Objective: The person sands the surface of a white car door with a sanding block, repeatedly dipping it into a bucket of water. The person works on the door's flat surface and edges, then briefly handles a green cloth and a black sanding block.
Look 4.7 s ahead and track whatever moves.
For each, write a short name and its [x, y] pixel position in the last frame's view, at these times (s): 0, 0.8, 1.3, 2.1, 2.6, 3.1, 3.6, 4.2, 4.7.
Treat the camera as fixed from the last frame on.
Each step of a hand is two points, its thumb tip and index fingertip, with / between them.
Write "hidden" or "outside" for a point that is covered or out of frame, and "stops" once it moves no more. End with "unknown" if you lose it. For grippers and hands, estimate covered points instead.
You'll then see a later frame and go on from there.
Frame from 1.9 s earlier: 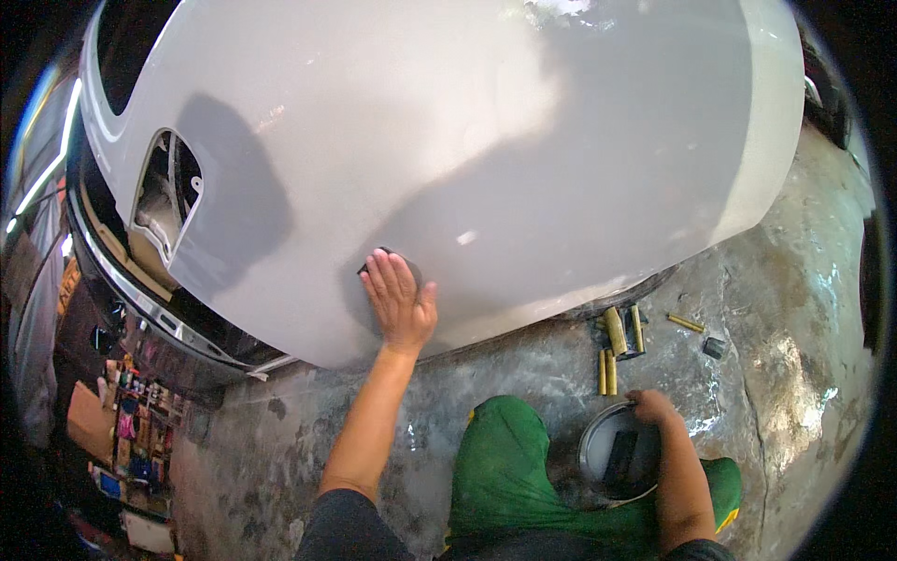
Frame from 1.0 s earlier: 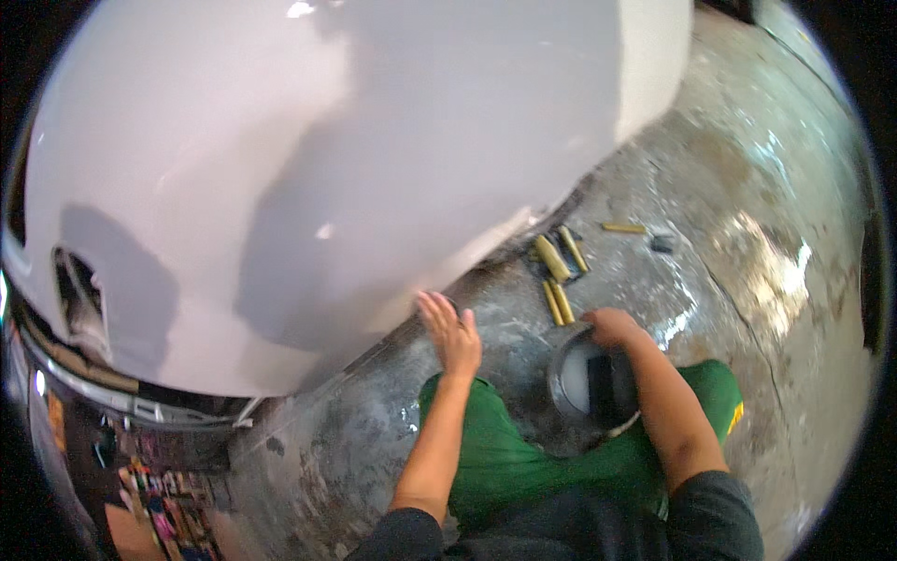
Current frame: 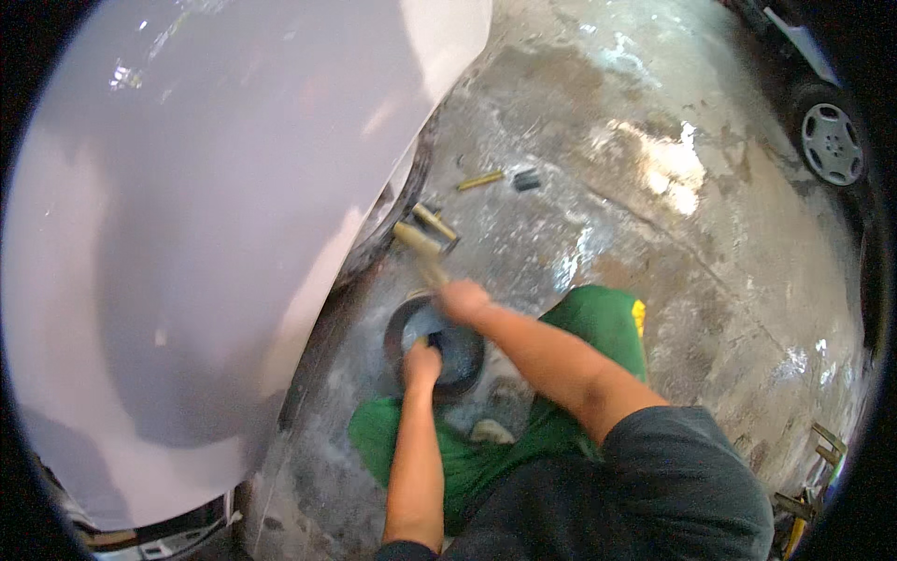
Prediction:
black sandpaper sanding pad: [433, 341] [427, 351] [441, 337] [253, 219] hidden hidden hidden hidden hidden
left hand: [429, 349]/[424, 339] [378, 350]/[373, 352] [383, 343]/[380, 343] [392, 336]/[392, 340] [387, 337]/[385, 339] [397, 332]/[392, 333] [388, 336]/[384, 338] [399, 332]/[393, 332] [391, 336]/[386, 338]
right hand: [439, 305]/[447, 302] [431, 349]/[423, 342] [436, 338]/[436, 323] unknown

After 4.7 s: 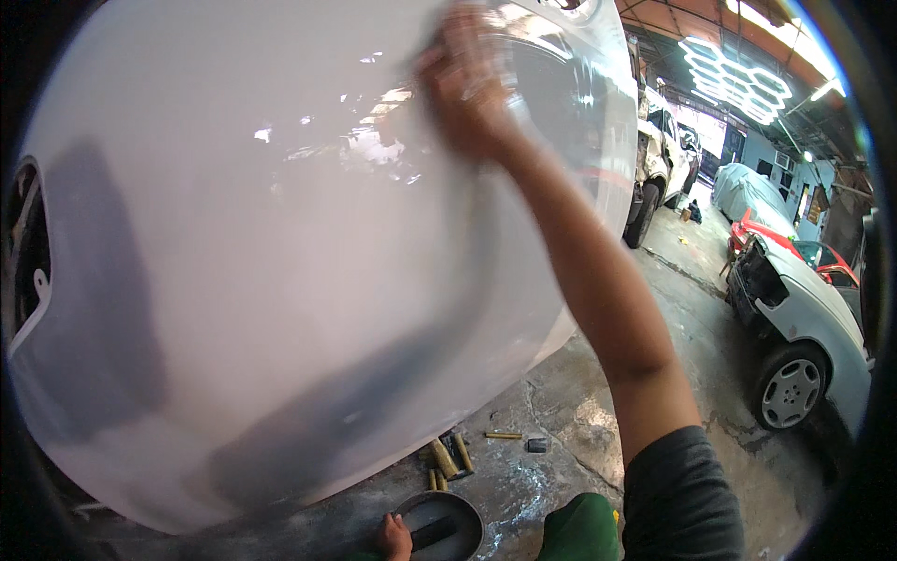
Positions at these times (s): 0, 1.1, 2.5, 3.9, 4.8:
black sandpaper sanding pad: hidden hidden [497, 370] [470, 396] [464, 413]
right hand: [431, 62]/[461, 13] [480, 307]/[507, 269] [507, 360]/[514, 355] [452, 402]/[483, 386] [523, 361]/[528, 360]

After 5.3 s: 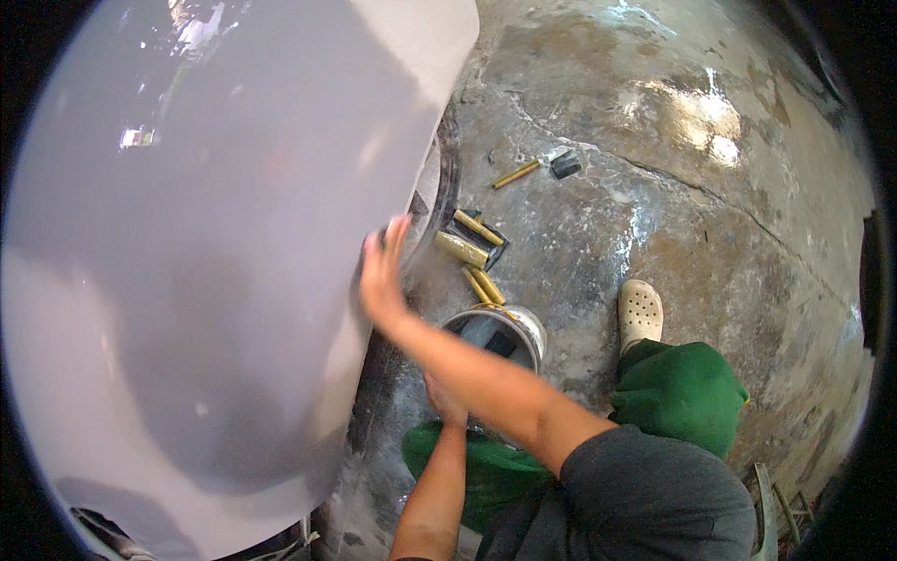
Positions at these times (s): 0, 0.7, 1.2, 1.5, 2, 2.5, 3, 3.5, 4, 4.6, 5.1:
black sandpaper sanding pad: [384, 241] [350, 252] [372, 219] [321, 367] [305, 387] [321, 338] hidden hidden hidden hidden [460, 258]
left hand: [441, 366]/[440, 362] [433, 369]/[424, 368] [429, 374]/[420, 372] [426, 377]/[415, 378] [430, 375]/[421, 375] [435, 373]/[421, 375] [406, 368]/[396, 368] [414, 372]/[412, 373] [416, 376]/[403, 380] [413, 381]/[400, 386] [423, 375]/[411, 385]
right hand: [368, 241]/[401, 218] [331, 267]/[366, 228] [354, 223]/[386, 195] [313, 392]/[325, 342] [297, 414]/[300, 363] [306, 361]/[322, 313] [430, 159]/[452, 167] [417, 204]/[436, 200] [412, 286]/[423, 268] [403, 314]/[409, 298] [464, 241]/[457, 255]

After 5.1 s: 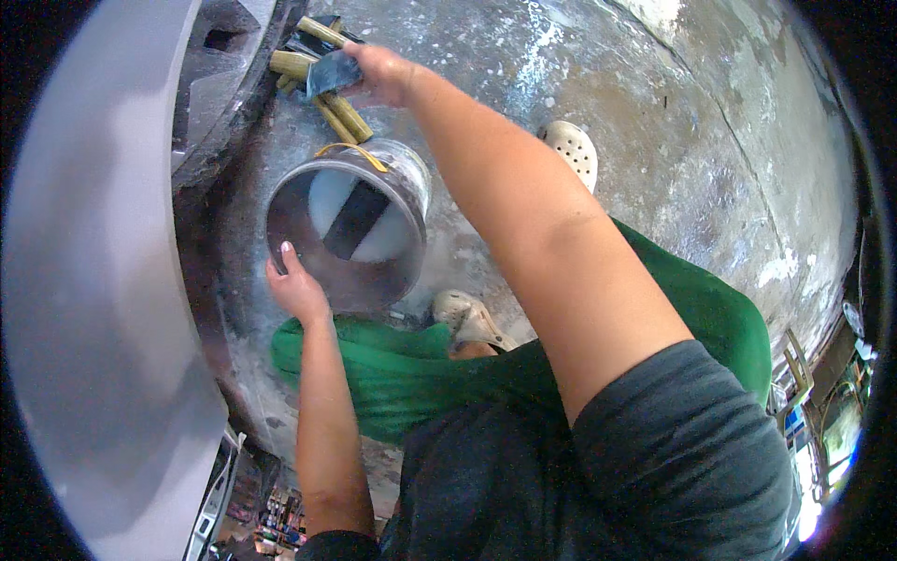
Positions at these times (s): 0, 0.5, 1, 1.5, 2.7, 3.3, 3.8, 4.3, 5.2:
black sandpaper sanding pad: [332, 73] [310, 74] [279, 76] [241, 81] [304, 108] [346, 106] [349, 112] [363, 115] hidden
gray water bucket: [349, 229] [349, 229] [349, 229] [356, 204] [392, 69] [378, 77] stops
yellow sanding tube: [349, 116] [349, 116] [352, 59] [247, 63] hidden hidden [336, 143] [130, 19] hidden
left hand: [284, 243]/[275, 253] [289, 241]/[280, 253] [285, 247]/[286, 249] [292, 231]/[300, 226] [322, 104]/[320, 108] [369, 136]/[361, 117] [340, 131]/[316, 119] [400, 157]/[398, 141] unknown
right hand: [339, 48]/[330, 68] [303, 124]/[321, 132] [327, 86]/[344, 79] [262, 99]/[276, 92] [340, 110]/[327, 83] [344, 77]/[329, 70] [322, 27]/[317, 16] [342, 55]/[337, 54] [378, 21]/[367, 16]

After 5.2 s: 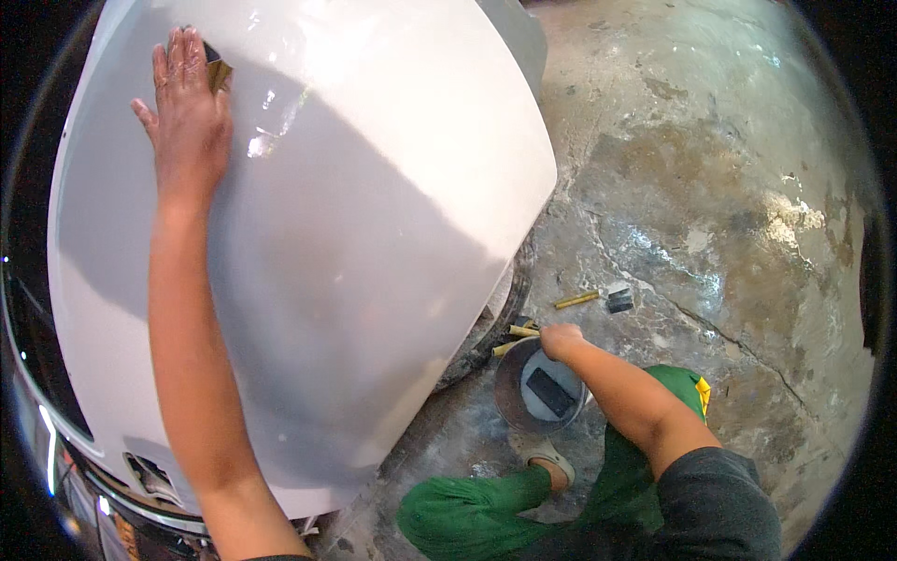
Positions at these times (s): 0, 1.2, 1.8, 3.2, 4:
black sandpaper sanding pad: [205, 60] [263, 103] [184, 50] [269, 384] hidden
yellow sanding tube: [220, 76] hidden [197, 63] hidden hidden
left hand: [228, 78]/[201, 39] [273, 142]/[262, 90] [213, 66]/[185, 40] [275, 384]/[235, 366] [108, 243]/[75, 236]
right hand: [551, 348]/[547, 340] [565, 344]/[561, 336] [554, 341]/[546, 331] [569, 336]/[562, 327] [566, 333]/[556, 316]

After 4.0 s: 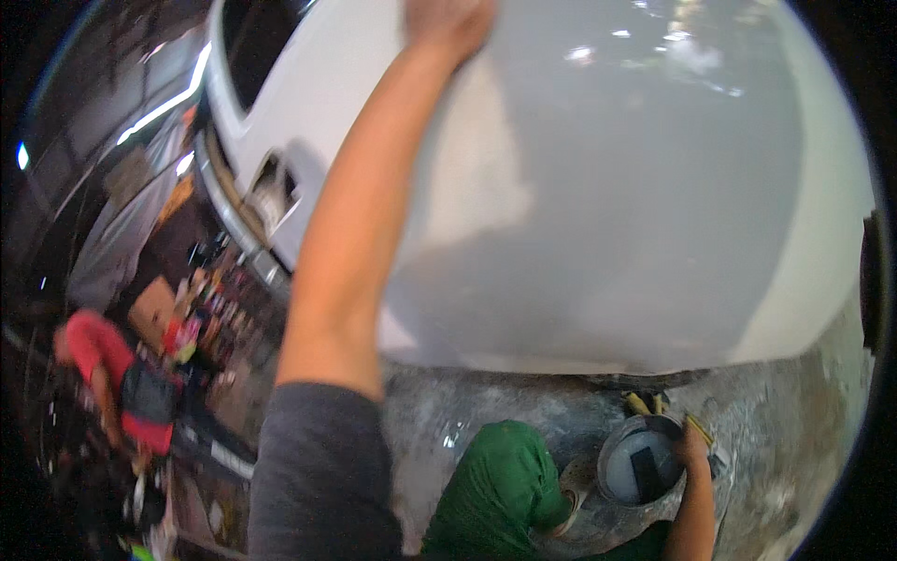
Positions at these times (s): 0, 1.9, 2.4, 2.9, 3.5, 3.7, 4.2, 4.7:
black sandpaper sanding pad: hidden hidden hidden hidden outside [685, 139] [769, 88] [807, 144]

